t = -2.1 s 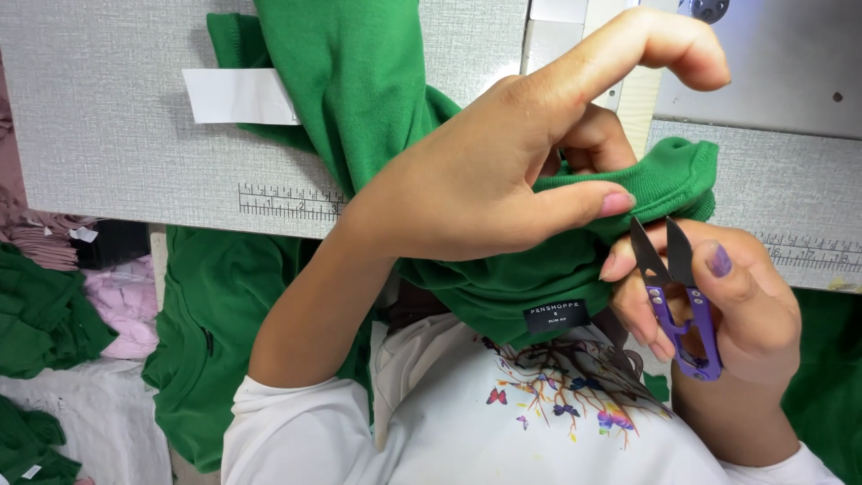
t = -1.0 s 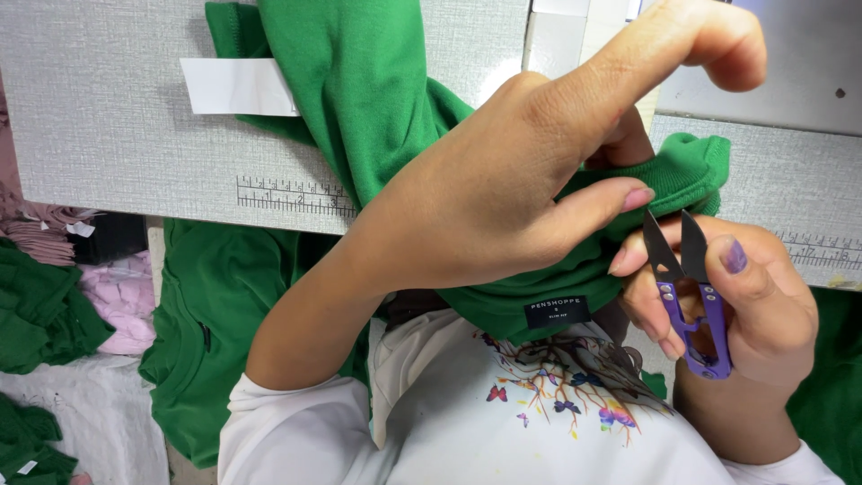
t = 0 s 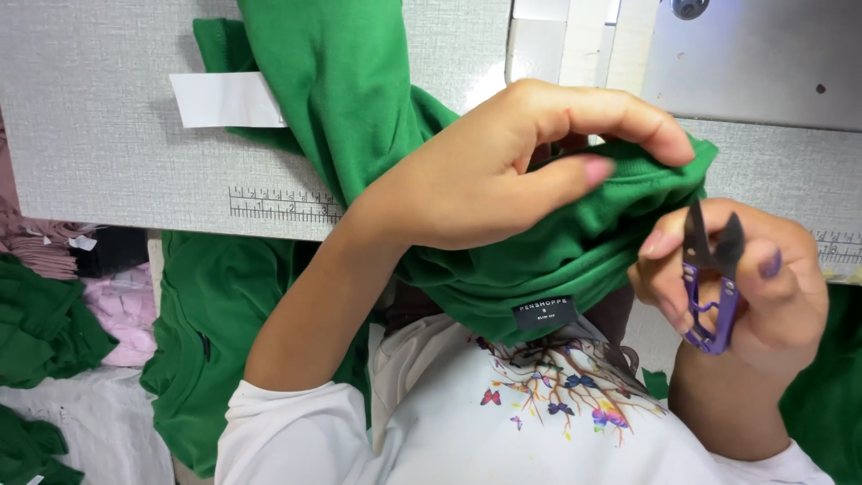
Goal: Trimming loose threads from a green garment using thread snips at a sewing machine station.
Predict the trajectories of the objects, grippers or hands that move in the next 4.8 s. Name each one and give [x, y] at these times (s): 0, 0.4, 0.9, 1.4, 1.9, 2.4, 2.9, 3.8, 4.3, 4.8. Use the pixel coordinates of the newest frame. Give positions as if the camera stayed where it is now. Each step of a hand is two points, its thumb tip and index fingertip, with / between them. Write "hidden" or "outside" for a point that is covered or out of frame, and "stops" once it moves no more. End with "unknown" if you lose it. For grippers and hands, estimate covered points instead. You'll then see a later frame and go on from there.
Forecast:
green T-shirt: [391, 137] [392, 141] [390, 144] [391, 146] [389, 149] [389, 152] [389, 153] [390, 160] [390, 163] [389, 169]
purple thread snips: [711, 279] [687, 283] [692, 289] [706, 303] [693, 297] [695, 297] [687, 302] [694, 303] [727, 324] [689, 311]
left hand: [611, 167]/[683, 157] [652, 188]/[691, 159] [655, 185]/[676, 123] [640, 183]/[680, 119] [639, 191]/[688, 124] [638, 196]/[686, 128] [643, 197]/[682, 129] [646, 208]/[699, 132] [646, 204]/[688, 133] [647, 217]/[697, 138]
right hand: [754, 250]/[650, 246] [719, 247]/[624, 252] [727, 245]/[629, 255] [751, 265]/[641, 271] [725, 254]/[629, 261] [728, 251]/[630, 258] [720, 258]/[624, 271] [728, 259]/[630, 275] [768, 292]/[652, 295] [726, 277]/[628, 284]

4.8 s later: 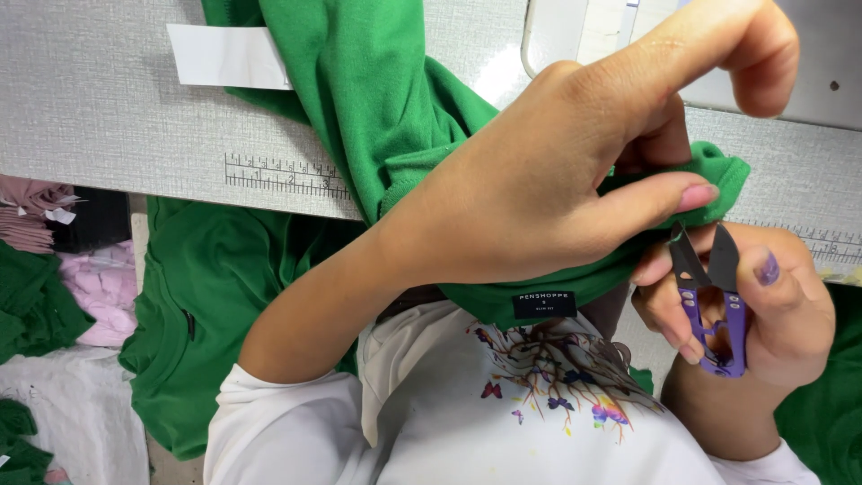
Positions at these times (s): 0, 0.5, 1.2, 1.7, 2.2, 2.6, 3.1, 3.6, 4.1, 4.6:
green T-shirt: [411, 132] [412, 132] [417, 137] [412, 141] [412, 142] [412, 144] [400, 144] [403, 138] [413, 140] [395, 119]
purple thread snips: [710, 298] [711, 298] [698, 310] [708, 306] [712, 308] [825, 303] [759, 261] [809, 234] [705, 290] outside
left hand: [681, 195]/[754, 104] [679, 198]/[746, 114] [674, 207]/[727, 124] [658, 220]/[722, 138] [666, 220]/[745, 135] [687, 191]/[732, 115] [606, 220]/[682, 137] [623, 203]/[675, 114] [615, 200]/[655, 122] [585, 196]/[677, 100]
right hand: [753, 262]/[645, 270] [758, 262]/[648, 267] [749, 285]/[656, 272] [757, 281]/[665, 278] [767, 277]/[651, 275] outside/[810, 320] [725, 201]/[718, 199] [795, 159]/[782, 173] [693, 208]/[672, 223] [861, 189]/[817, 170]

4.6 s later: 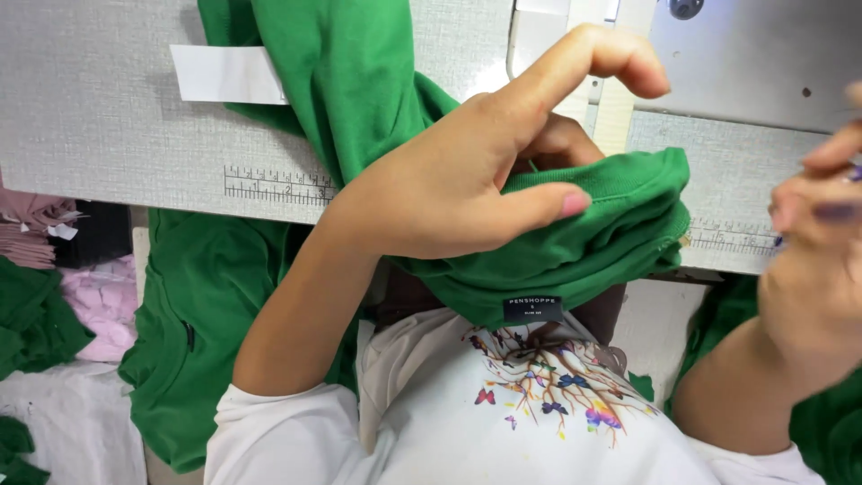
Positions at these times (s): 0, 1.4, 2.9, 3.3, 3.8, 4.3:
green T-shirt: [391, 121] [409, 138] stops
purple thread snips: [851, 182] [742, 278] [670, 310] [672, 302] [752, 301] [674, 307]
left hand: [572, 191]/[652, 98] [590, 205]/[690, 99] [616, 215]/[703, 88] [616, 220]/[697, 93] [633, 221]/[719, 90] [626, 216]/[708, 75]
right hand: [840, 183]/[799, 167] [780, 270]/[664, 254] [710, 289]/[606, 288] [711, 280]/[608, 278] [785, 333]/[694, 276] [708, 286]/[610, 286]

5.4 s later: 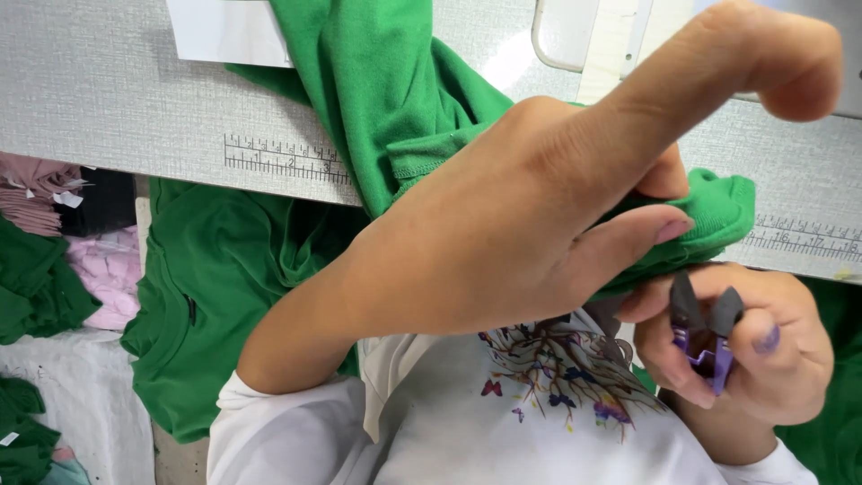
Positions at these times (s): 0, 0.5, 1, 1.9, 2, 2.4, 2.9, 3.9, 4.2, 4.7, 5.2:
green T-shirt: [418, 124] [421, 123] [422, 124] [417, 128] [415, 129] [414, 127] [413, 129] [427, 92] [497, 125] outside outside
purple thread snips: [703, 334] [704, 318] [712, 320] [800, 286] [783, 282] [803, 304] [756, 263] outside outside stops
left hand: [659, 228]/[751, 108] [662, 236]/[768, 119] [664, 239]/[789, 129] [611, 238]/[744, 128] [606, 235]/[743, 125] [610, 232]/[739, 114] [606, 205]/[681, 108] [599, 227]/[691, 165] [541, 282]/[547, 301] unknown
right hand: [758, 326]/[640, 312] [759, 306]/[640, 291] [767, 297]/[641, 312] [753, 225]/[732, 237] [751, 227]/[737, 229] [737, 270]/[725, 278] [686, 210]/[677, 221] [858, 109]/[853, 118] outside/[842, 277] [444, 396]/[447, 432] [451, 147]/[475, 179]

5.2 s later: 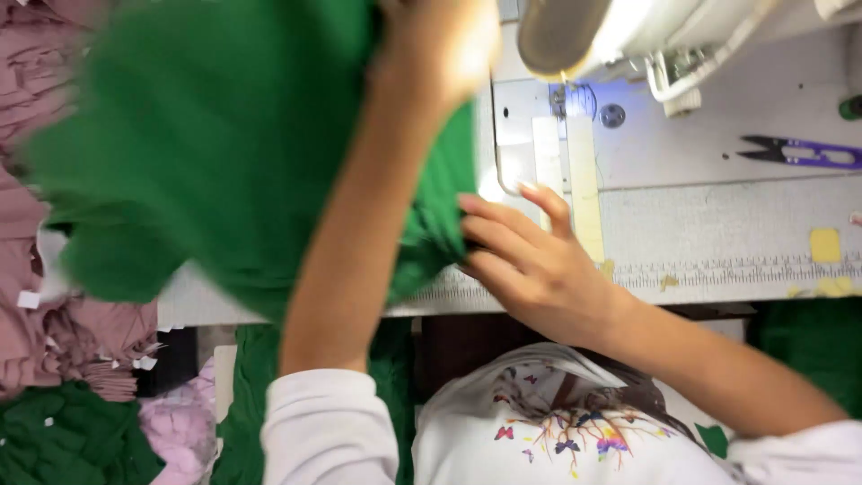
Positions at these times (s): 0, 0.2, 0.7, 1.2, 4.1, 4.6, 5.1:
green T-shirt: [263, 141] [337, 153] [377, 163] [409, 165] [387, 189] [389, 185] [399, 173]
left hand: [461, 22]/[472, 35] [477, 73]/[487, 82] [530, 138]/[543, 103] [610, 127]/[554, 45] unknown
right hand: [462, 251]/[480, 266] [518, 258]/[492, 260] [523, 277]/[521, 283] [575, 255]/[578, 256] [568, 234]/[568, 236] [568, 232]/[569, 234] [571, 223]/[571, 227]

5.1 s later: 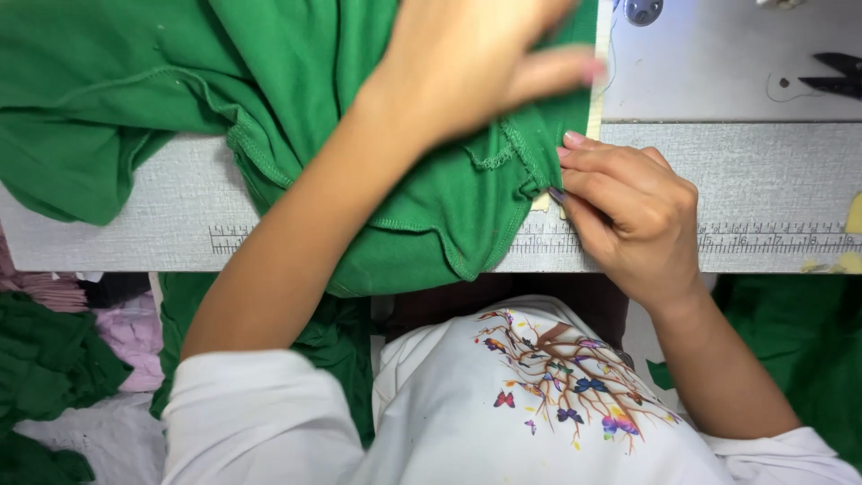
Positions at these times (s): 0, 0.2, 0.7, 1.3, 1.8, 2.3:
green T-shirt: [317, 94] [331, 90] [339, 94] [359, 85] [330, 28] [376, 56]
left hand: [596, 66]/[535, 22] [555, 198]/[504, 194] [542, 108]/[577, 62] [345, 208]/[254, 86] [537, 46]/[590, 13] [589, 113]/outside
right hand: [557, 183]/[557, 189] [562, 183]/[576, 199] [574, 192]/[545, 189] [587, 194]/[571, 204] [599, 208]/[590, 205] [593, 213]/[585, 219]

